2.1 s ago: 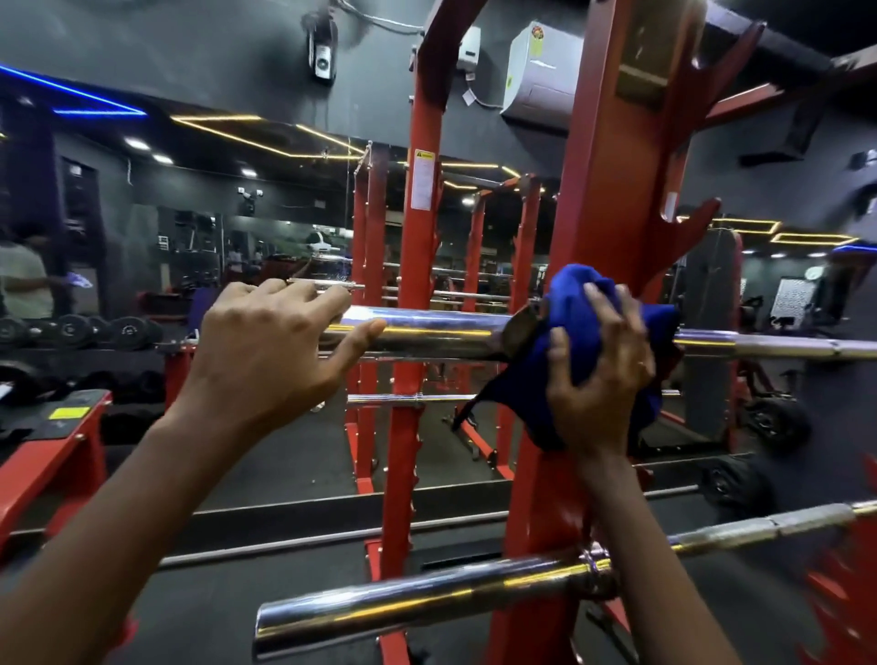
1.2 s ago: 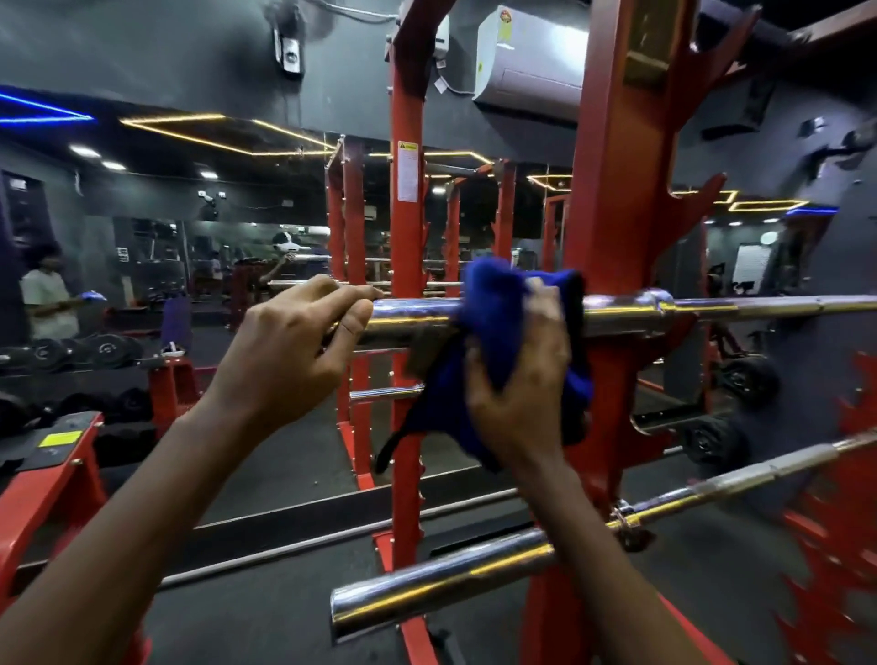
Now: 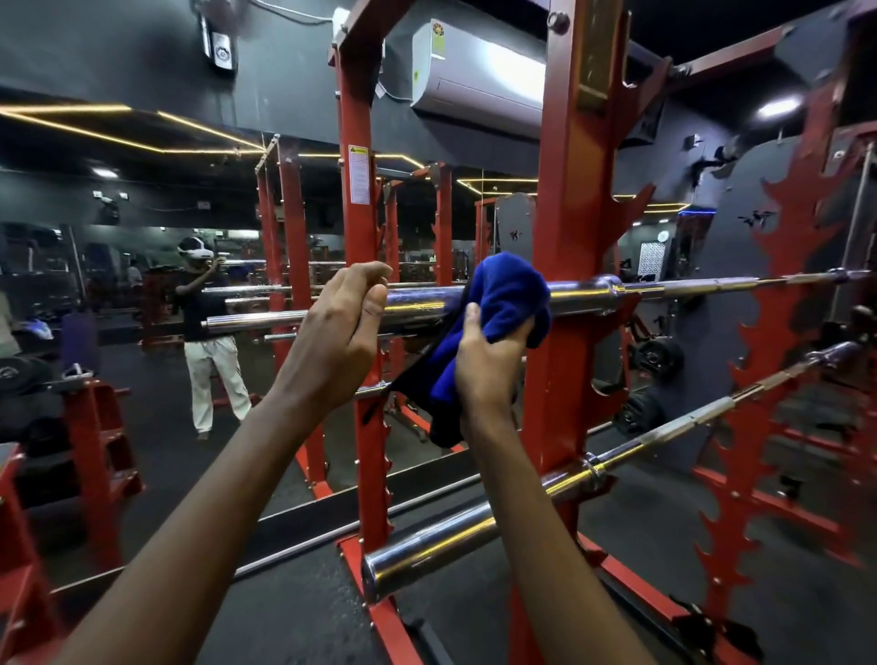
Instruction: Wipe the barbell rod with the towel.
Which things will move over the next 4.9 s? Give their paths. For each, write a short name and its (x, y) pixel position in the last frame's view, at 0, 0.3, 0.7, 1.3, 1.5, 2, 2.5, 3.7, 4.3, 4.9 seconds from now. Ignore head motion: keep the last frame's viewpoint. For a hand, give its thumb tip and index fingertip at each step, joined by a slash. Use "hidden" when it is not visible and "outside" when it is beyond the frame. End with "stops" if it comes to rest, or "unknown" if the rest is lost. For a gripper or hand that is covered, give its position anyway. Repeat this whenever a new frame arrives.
blue towel with black trim: (482, 336) (490, 332) (511, 311) (472, 322) (533, 313) (489, 325) (526, 319) (450, 336) (523, 321) (465, 337)
left hand: (379, 289)/(388, 269) (369, 308)/(367, 291) (347, 278)/(356, 310) (355, 289)/(380, 290) (373, 306)/(370, 291) (354, 266)/(366, 320) (360, 308)/(373, 282) (369, 300)/(369, 296) (365, 293)/(368, 301) (352, 287)/(361, 302)
right hand: (466, 302)/(515, 299) (459, 310)/(488, 278) (485, 272)/(500, 289) (445, 351)/(461, 281) (524, 305)/(539, 279) (446, 300)/(461, 288) (504, 313)/(523, 294) (407, 369)/(432, 293) (493, 314)/(521, 278) (420, 372)/(448, 292)

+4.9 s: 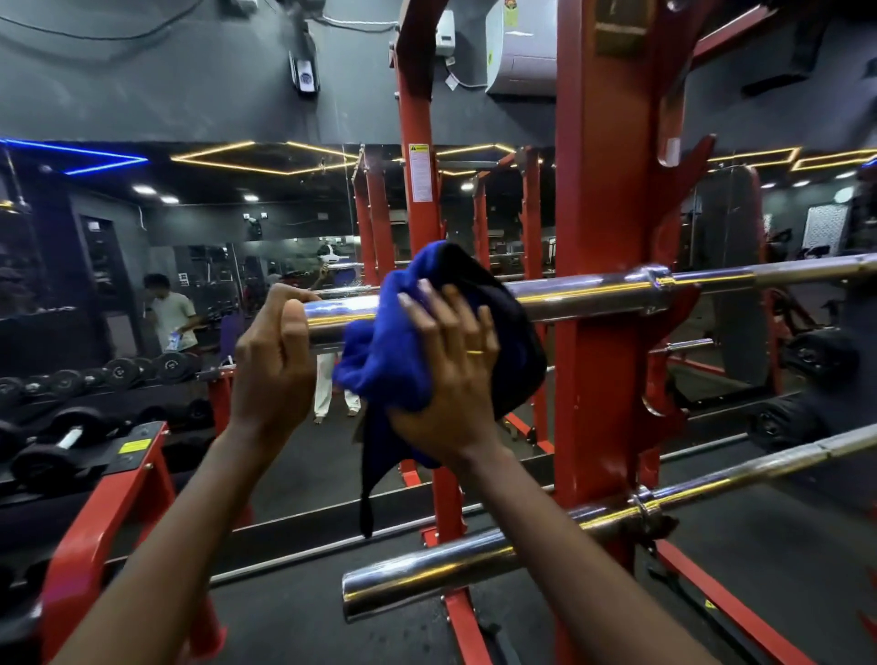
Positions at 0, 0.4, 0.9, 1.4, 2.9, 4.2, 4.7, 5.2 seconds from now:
blue towel with black trim: (432, 350) (507, 330) (397, 368) (355, 435) (326, 356) (353, 321) stops
left hand: (289, 301)/(314, 315) (295, 275)/(321, 336) (261, 309)/(303, 327) (140, 413)/(152, 398) (233, 346)/(236, 332) (296, 321)/(302, 319) stops
right hand: (380, 388)/(408, 300) (465, 318)/(493, 275) (351, 409)/(340, 341) (351, 439)/(339, 386) (328, 344)/(324, 329) (349, 305)/(359, 298) (342, 309)/(349, 304) (342, 315)/(351, 308)

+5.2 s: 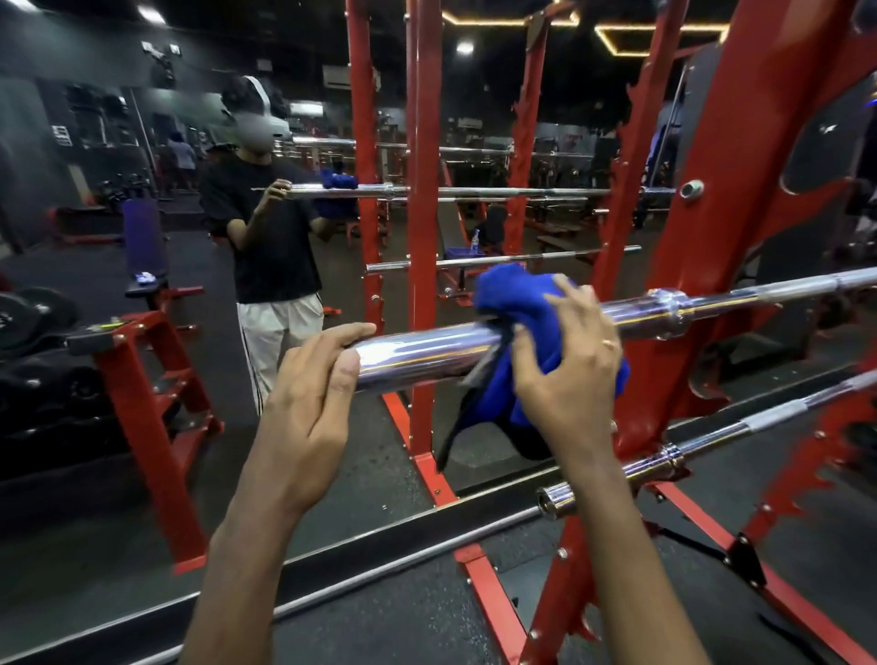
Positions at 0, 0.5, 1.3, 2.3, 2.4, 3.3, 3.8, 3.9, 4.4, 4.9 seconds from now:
blue towel with black trim: (534, 354) (450, 361) (558, 345) (449, 363) (409, 373) (595, 340) (402, 382) (423, 379) (618, 339) (483, 362)
left hand: (347, 354)/(377, 330) (331, 355)/(366, 328) (368, 314)/(353, 371) (291, 366)/(345, 327) (281, 362)/(344, 329) (353, 307)/(379, 339) (296, 349)/(347, 314) (310, 355)/(355, 320) (348, 314)/(341, 355) (356, 349)/(373, 333)
right hand: (524, 327)/(540, 295) (399, 357)/(417, 314) (528, 303)/(550, 285) (395, 361)/(427, 321) (367, 393)/(389, 343) (570, 293)/(597, 282) (376, 417)/(368, 351) (416, 406)/(412, 346) (602, 300)/(623, 282) (465, 371)/(481, 323)

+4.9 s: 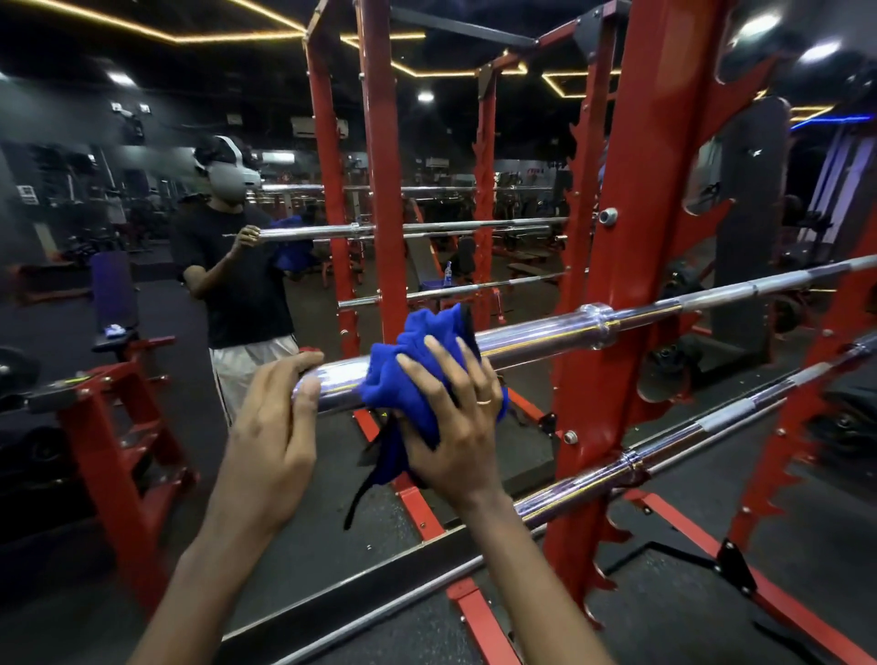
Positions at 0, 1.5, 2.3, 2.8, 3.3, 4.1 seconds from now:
blue towel with black trim: (428, 381) (535, 356) (615, 349) (629, 349) (636, 335) (692, 336)
left hand: (303, 376)/(322, 362) (305, 364)/(323, 363) (406, 357)/(393, 351) (577, 363)/(547, 321) (581, 361)/(549, 322) (653, 326)/(613, 313)
right hand: (411, 391)/(422, 345) (506, 318)/(541, 308) (592, 321)/(607, 299) (624, 333)/(635, 309) (630, 313)/(643, 301) (688, 302)/(700, 288)

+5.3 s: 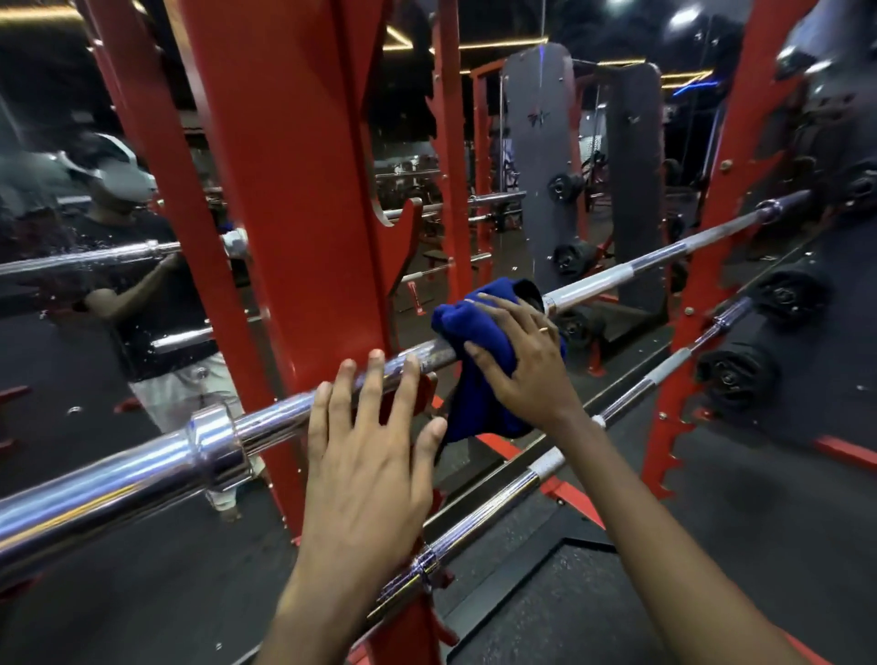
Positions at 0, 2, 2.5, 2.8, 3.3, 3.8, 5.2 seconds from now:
blue towel with black trim: (486, 357) hidden hidden hidden (626, 288) (631, 290) (655, 266)
left hand: (433, 422)/(408, 366) (565, 287)/(533, 271) unknown

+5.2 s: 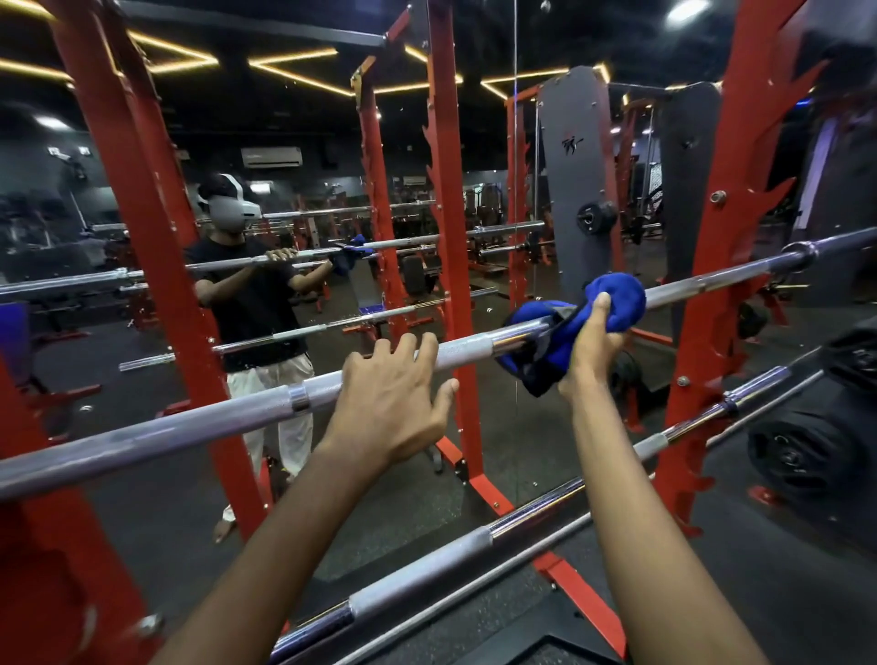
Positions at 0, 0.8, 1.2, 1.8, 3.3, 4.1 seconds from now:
blue towel with black trim: (569, 332) (550, 355) (599, 319) (618, 320) (623, 321) (627, 325)
left hand: (453, 378)/(425, 338) (437, 371)/(424, 330) (458, 362)/(429, 343) (517, 336)/(508, 316) (510, 328)/(511, 298) (523, 329)/(507, 317)
right hand: (605, 298)/(593, 310) (510, 348)/(545, 315) (572, 297)/(608, 275) (594, 285)/(586, 280) (596, 284)/(599, 292) (599, 298)/(607, 291)

